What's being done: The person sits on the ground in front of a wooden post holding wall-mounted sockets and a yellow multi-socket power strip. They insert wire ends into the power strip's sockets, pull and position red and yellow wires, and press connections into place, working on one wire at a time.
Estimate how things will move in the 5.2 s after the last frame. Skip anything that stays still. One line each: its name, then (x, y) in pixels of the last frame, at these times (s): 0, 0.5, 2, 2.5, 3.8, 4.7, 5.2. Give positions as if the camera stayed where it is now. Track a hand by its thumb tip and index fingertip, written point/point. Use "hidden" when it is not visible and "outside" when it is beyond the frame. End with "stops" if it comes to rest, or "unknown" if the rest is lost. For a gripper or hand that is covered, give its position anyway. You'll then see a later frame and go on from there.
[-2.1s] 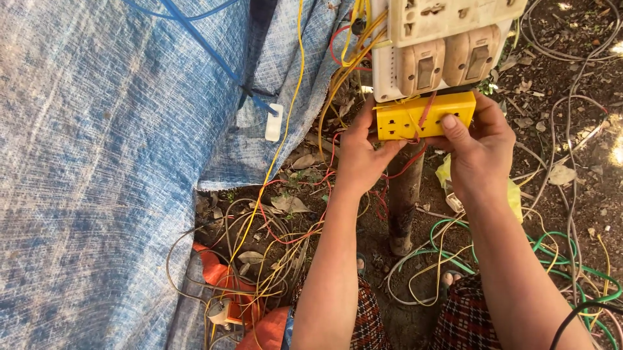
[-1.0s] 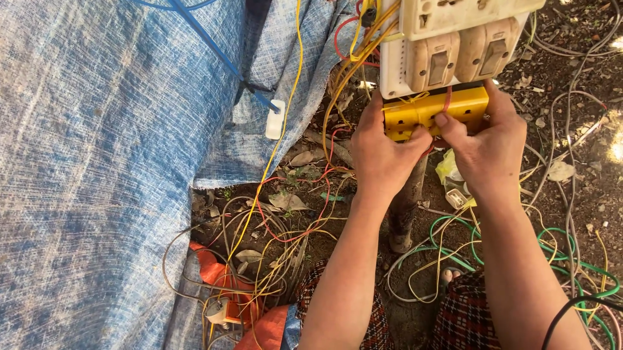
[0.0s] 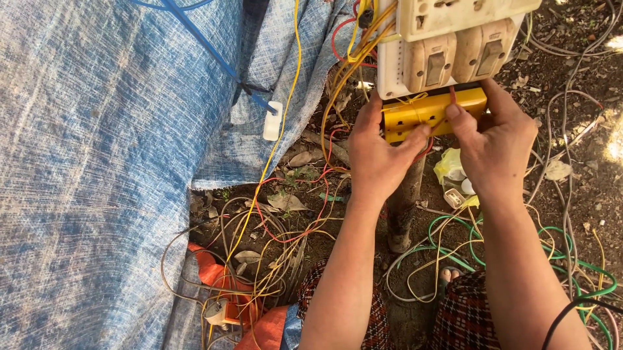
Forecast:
short red wire: (453, 99) (442, 116) (439, 124) stops
left hand: (424, 131)/(389, 90) (423, 133)/(377, 84) stops
right hand: (452, 101)/(469, 78) (436, 124)/(479, 75) (433, 148)/(438, 137) (433, 143)/(438, 137) (431, 142)/(435, 138) (432, 134)/(440, 137) (446, 131)/(448, 137)

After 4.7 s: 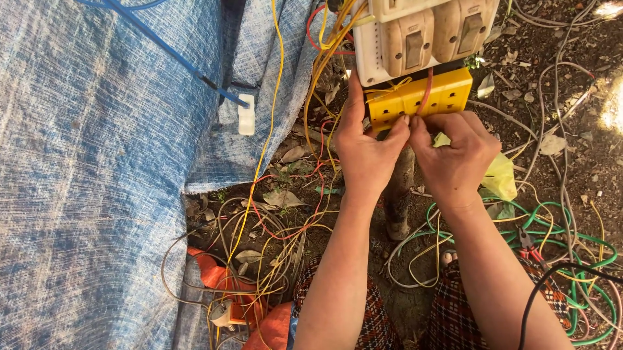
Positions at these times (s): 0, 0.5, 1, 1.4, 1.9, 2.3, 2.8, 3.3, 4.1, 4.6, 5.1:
short red wire: (422, 108) (423, 110) (429, 91) (430, 75) (436, 89) (441, 98) (436, 98) (433, 106) (434, 105) (430, 105) (428, 104)
short yellow wire: (394, 88) (394, 88) (394, 88) (394, 88) (394, 88) (394, 88) (394, 88) (394, 89) (374, 116) (371, 120) (367, 119)
left hand: (403, 118)/(354, 71) (403, 117)/(356, 69) (413, 113)/(356, 65) (407, 113)/(357, 62) (408, 115)/(357, 62) (407, 119)/(360, 64) (401, 120)/(358, 64) (398, 130)/(367, 75) (396, 117)/(408, 99) (397, 117)/(407, 105) (397, 123)/(397, 94)
right hand: (419, 120)/(428, 122) (433, 116)/(436, 122) (426, 112)/(420, 100) (434, 120)/(418, 117) (440, 123)/(422, 122) (437, 119)/(433, 119) (438, 120)/(478, 91) (415, 141)/(425, 122) (414, 145)/(425, 120) (416, 146)/(418, 122) (419, 142)/(419, 123)

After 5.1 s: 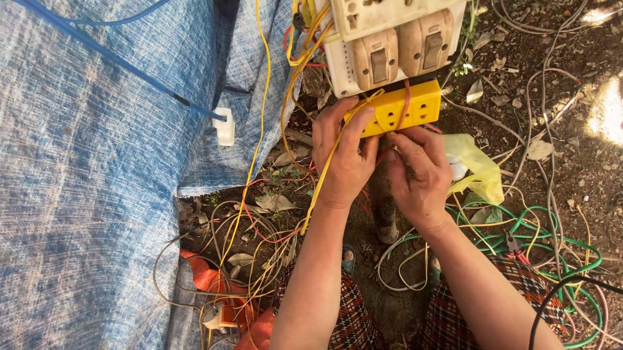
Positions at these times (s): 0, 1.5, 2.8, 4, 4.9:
short yellow wire: (342, 131) (330, 135) (310, 147) (288, 142) (288, 142)
left hand: (373, 134)/(369, 108) (383, 136)/(362, 96) (375, 136)/(311, 99) (356, 139)/(339, 98) (360, 121)/(334, 87)
right hand: (394, 152)/(393, 135) (404, 130)/(439, 95) (406, 124)/(433, 97) (410, 118)/(421, 88) (408, 118)/(425, 86)

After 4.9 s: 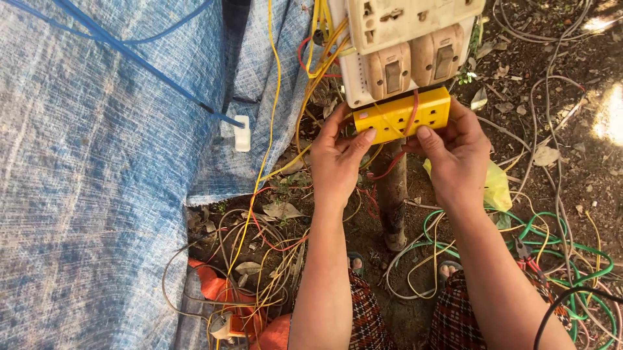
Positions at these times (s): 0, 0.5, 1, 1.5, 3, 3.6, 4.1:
short yellow wire: (308, 149) (335, 164) (344, 155) (344, 154) (340, 159) stops
left hand: (374, 131)/(348, 98) (401, 141)/(339, 104) (390, 139)/(343, 105) (406, 136)/(343, 105) (395, 136)/(342, 105) stops
right hand: (421, 128)/(436, 97) (410, 128)/(431, 100) (413, 130)/(438, 99) (407, 130)/(437, 98) (412, 126)/(424, 105) (404, 132)/(433, 99) (411, 136)/(434, 104)

